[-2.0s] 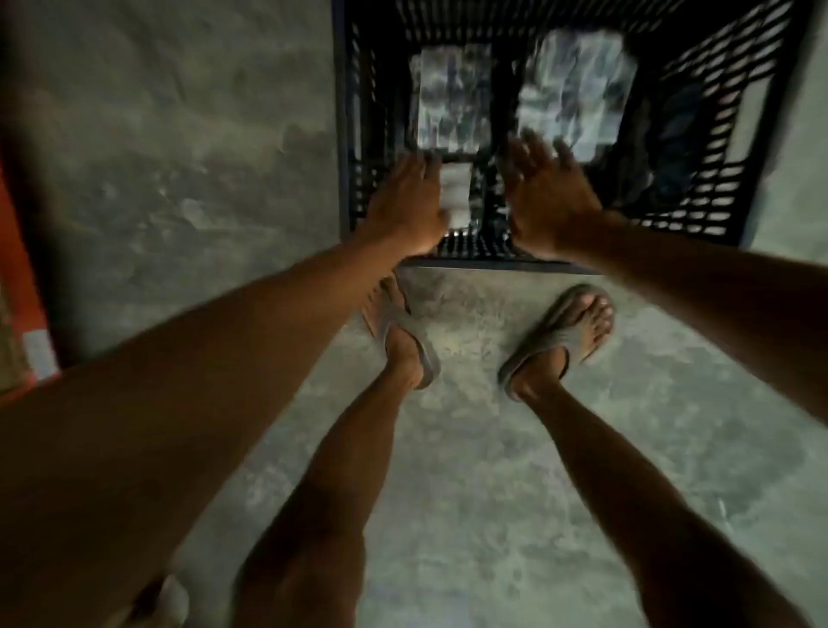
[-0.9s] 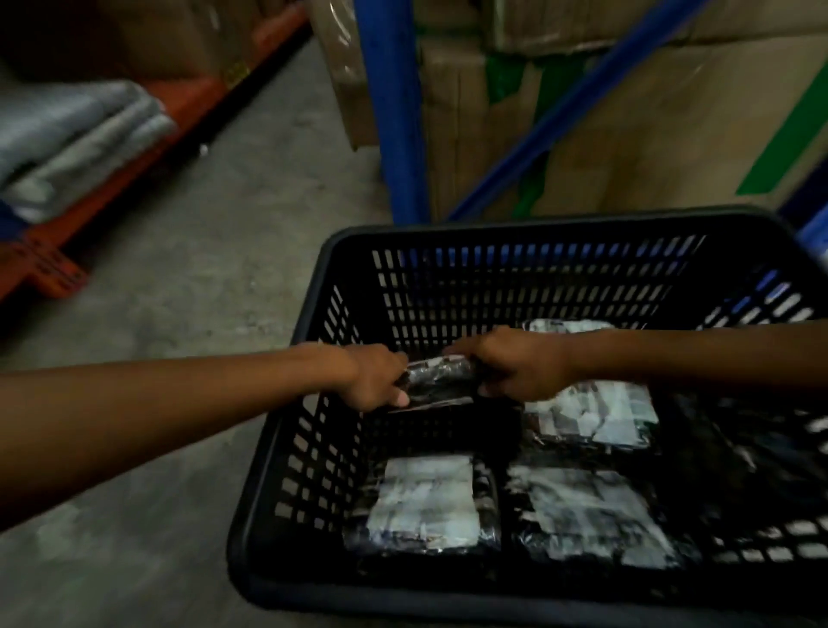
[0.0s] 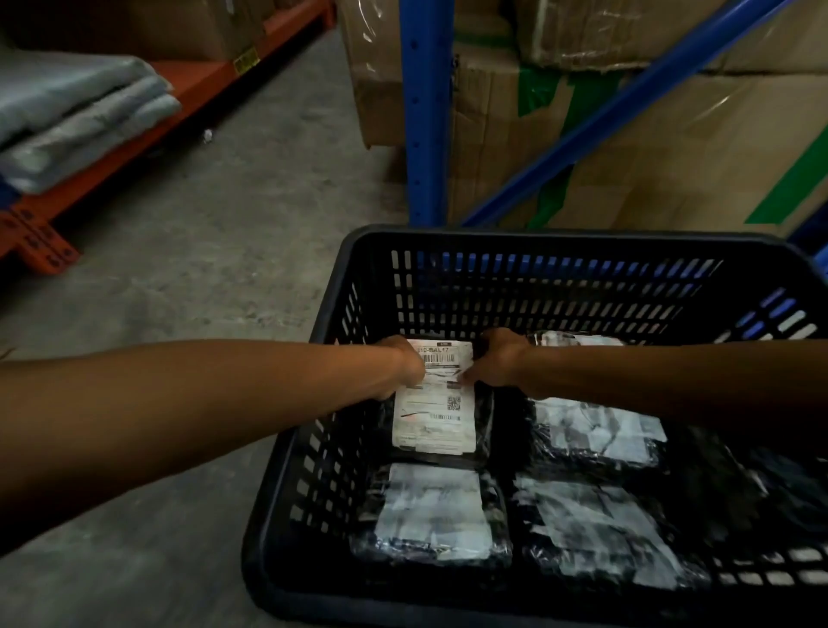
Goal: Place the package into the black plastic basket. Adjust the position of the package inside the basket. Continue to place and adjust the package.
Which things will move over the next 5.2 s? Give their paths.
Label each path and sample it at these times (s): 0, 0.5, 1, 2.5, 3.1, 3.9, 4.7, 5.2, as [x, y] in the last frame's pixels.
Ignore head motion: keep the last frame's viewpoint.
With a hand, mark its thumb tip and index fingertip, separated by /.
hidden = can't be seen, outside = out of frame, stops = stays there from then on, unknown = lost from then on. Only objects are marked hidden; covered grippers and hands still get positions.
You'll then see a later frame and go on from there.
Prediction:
small black parcel with shipping label: [435, 399] [447, 399] [454, 446] [454, 446] hidden hidden hidden hidden
small glossy black parcel with white label: [432, 515] [432, 515] [444, 518] [453, 391] [493, 401] [493, 401] [493, 401] hidden
large black parcel with white label: [595, 412] [595, 412] [595, 412] [595, 412] [595, 412] [585, 385] [448, 366] [431, 352]
left hand: [408, 370]/[402, 360] [423, 402]/[420, 380] [406, 545]/[397, 515] [424, 361]/[404, 349] [541, 469]/[562, 377] [526, 285]/[520, 332] [442, 346]/[417, 285] [547, 432]/[554, 373]
right hand: [456, 385]/[470, 358] [464, 393]/[472, 345] [492, 532]/[465, 492] [477, 369]/[482, 355] [651, 447]/[645, 406] [641, 312]/[621, 334] [510, 319]/[511, 335] [626, 430]/[597, 389]

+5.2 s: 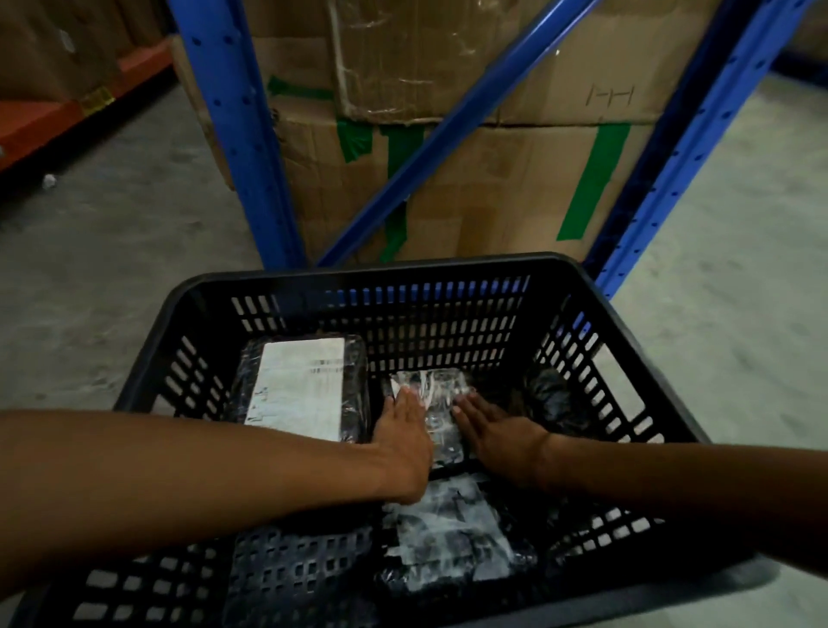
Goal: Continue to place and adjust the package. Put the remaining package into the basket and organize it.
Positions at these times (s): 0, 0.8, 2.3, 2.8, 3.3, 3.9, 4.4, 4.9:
small black parcel with smudged label: [433, 412] [453, 403] [439, 410] [438, 417] [450, 451] stops
medium black parcel with barcode label: [450, 533] [450, 533] [450, 533] [450, 533] [454, 531] [457, 481] [478, 359] [447, 385]
left hand: [411, 450]/[415, 393] [420, 425]/[421, 394] [416, 399]/[386, 370] [418, 422]/[418, 387] [421, 577]/[417, 546] [445, 514]/[423, 476] [431, 290]/[427, 342] [422, 383]/[417, 373]
right hand: [472, 436]/[456, 400] [496, 412]/[473, 395] [446, 373]/[463, 384] [473, 401]/[481, 363] [488, 578]/[487, 507] [523, 514]/[503, 456] [492, 336]/[492, 335] [452, 371]/[458, 357]

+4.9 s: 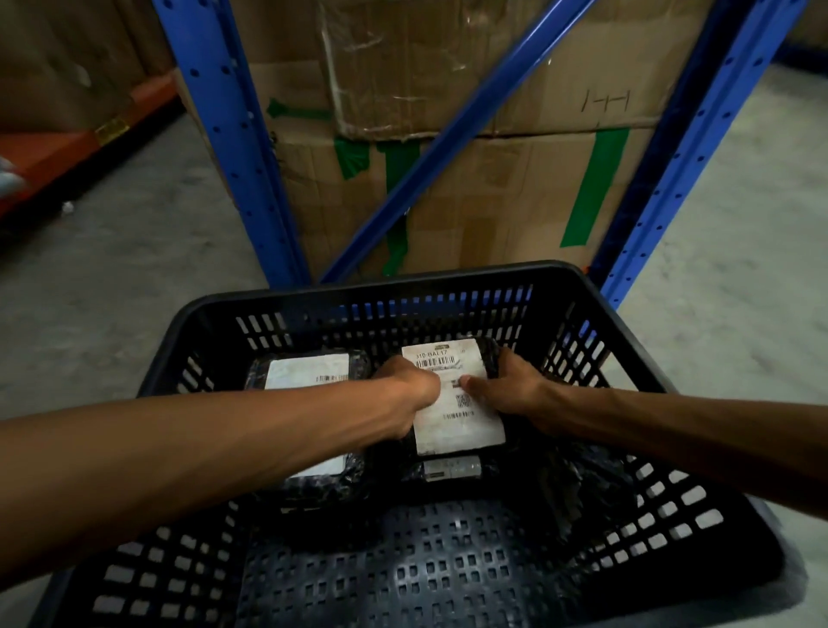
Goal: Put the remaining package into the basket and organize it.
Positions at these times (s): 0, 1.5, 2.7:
medium black parcel with barcode label: [452, 399] [472, 440] [472, 440]
crinkled black plastic parcel: [589, 482] [564, 493] [452, 398]
left hand: [426, 397]/[421, 387] [600, 541]/[572, 512] [436, 388]/[384, 349]
right hand: [456, 384]/[462, 369] [597, 506]/[578, 474] [457, 376]/[463, 369]

